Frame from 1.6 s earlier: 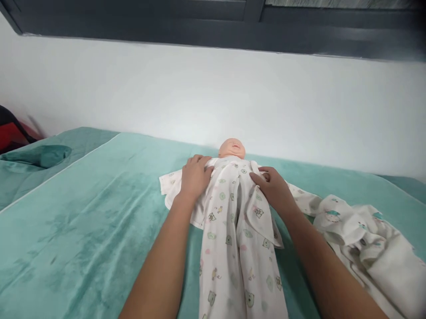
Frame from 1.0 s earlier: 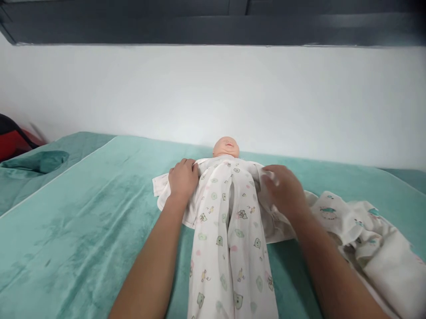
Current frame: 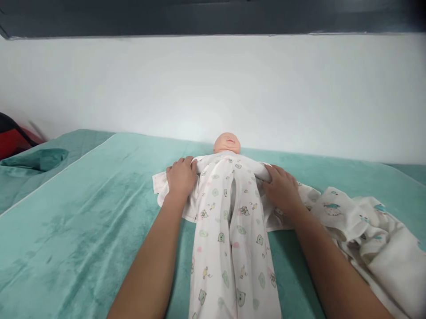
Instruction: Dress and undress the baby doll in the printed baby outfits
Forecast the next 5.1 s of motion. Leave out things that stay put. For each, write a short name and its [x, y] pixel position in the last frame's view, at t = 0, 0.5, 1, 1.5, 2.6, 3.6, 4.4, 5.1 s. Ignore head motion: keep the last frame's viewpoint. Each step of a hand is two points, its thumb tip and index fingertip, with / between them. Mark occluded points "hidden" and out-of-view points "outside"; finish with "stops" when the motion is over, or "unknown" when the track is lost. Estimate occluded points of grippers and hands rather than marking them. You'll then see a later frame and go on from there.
baby doll: [226, 163] [226, 163] [226, 163] [228, 162] [245, 165] [224, 163] [223, 164] [200, 161]
white baby shirt with green bear print: [273, 206] [271, 206] [190, 200] [185, 198] [191, 196] [189, 194] [273, 203] [265, 196]
left hand: [194, 162]/[194, 163] [189, 162]/[192, 160] [192, 162]/[196, 160] [189, 162]/[192, 168] [184, 168]/[188, 166] [185, 170]/[184, 158] [256, 171]/[253, 172] [236, 151]/[238, 148]
right hand: [267, 181]/[264, 166] [268, 181]/[264, 168] [236, 162]/[229, 151] [199, 172]/[199, 169] [221, 157]/[216, 155] [229, 153]/[219, 153] [273, 172]/[265, 163] [285, 171]/[286, 161]

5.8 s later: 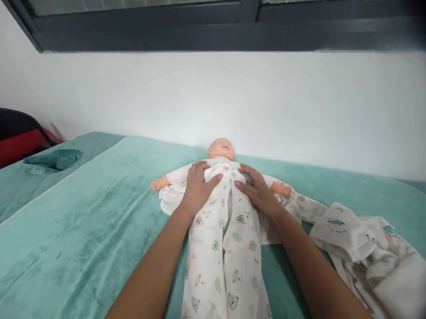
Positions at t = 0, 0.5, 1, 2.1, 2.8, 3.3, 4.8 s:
baby doll: [221, 172] [221, 172] [221, 172] [221, 172] [221, 172] [221, 172] [233, 188]
white baby pants with green bear print: [224, 237] [225, 276] [226, 297] outside outside hidden [170, 254]
left hand: [217, 176]/[210, 169] [213, 183]/[207, 198] [210, 231]/[199, 231] outside/[202, 275] outside/[227, 313] unknown
right hand: [235, 183]/[237, 172] [243, 188]/[255, 200] [244, 238]/[258, 241] unknown

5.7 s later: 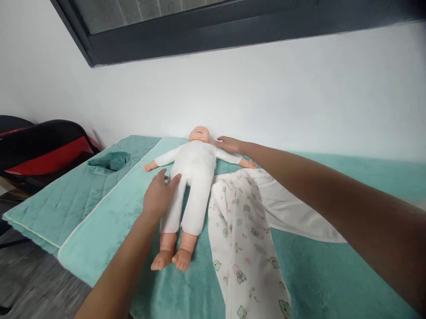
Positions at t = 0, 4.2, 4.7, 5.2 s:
left hand: [177, 176]/[169, 170] [322, 245]/[328, 238] [371, 295]/[334, 242] [355, 284]/[317, 257]

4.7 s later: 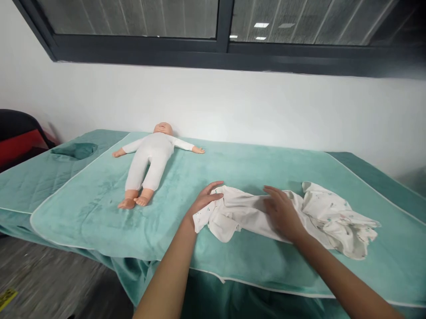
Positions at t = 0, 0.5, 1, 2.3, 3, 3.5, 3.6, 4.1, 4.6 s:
white baby shirt with teal print: [248, 213] [254, 214] [239, 220] [231, 176] [225, 197] [225, 181] stops
left hand: [224, 195]/[224, 183] [213, 188]/[210, 187] [206, 200]/[209, 194] [162, 163]/[169, 152] [210, 179]/[209, 178] [212, 167]/[209, 158] [213, 165]/[209, 158] [214, 163]/[208, 158] [222, 172]/[219, 166]
right hand: [267, 201]/[263, 191] [289, 196]/[289, 190] [253, 207]/[254, 207] [295, 166]/[283, 158] [235, 178]/[235, 176] [237, 169]/[235, 161] [234, 166]/[234, 162] [236, 162]/[236, 160] [229, 169]/[228, 162]

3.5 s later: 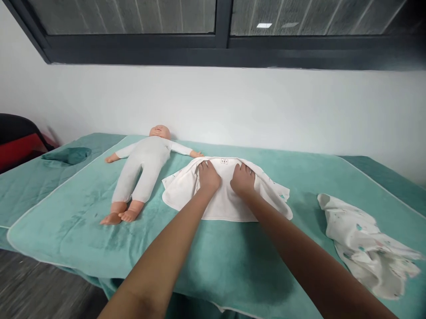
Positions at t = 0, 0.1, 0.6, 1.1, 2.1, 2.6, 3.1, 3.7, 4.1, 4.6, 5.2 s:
left hand: [211, 174]/[208, 164] [213, 172]/[208, 164] [214, 170]/[207, 163] [222, 180]/[219, 173] [233, 211]/[231, 197] [226, 204]/[226, 196] [224, 204]/[227, 197] [224, 205]/[227, 198] [215, 212]/[222, 214] [220, 217]/[225, 221] [223, 220]/[228, 223]
right hand: [239, 177]/[237, 167] [236, 173]/[236, 168] [238, 168]/[238, 165] [230, 176]/[229, 168] [257, 216]/[258, 218] [280, 183]/[286, 185] [290, 169]/[288, 163] [220, 173]/[223, 164] [210, 181]/[213, 170] [198, 188]/[199, 175] [202, 189]/[196, 181]

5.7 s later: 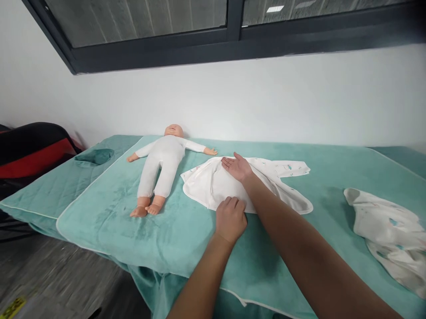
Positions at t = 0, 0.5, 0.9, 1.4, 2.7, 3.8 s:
white baby shirt with teal print: [241, 184] [242, 184] [243, 184] [243, 184] [242, 184] [232, 188]
left hand: [236, 210]/[242, 213] [236, 209]/[242, 212] [235, 209]/[243, 211] [234, 208]/[242, 213] [233, 207]/[241, 209] [200, 198]/[201, 198]
right hand: [233, 152]/[223, 154] [227, 160]/[218, 162] [220, 170]/[217, 169] [216, 175]/[211, 172] [239, 164]/[235, 161] [216, 163]/[214, 162]

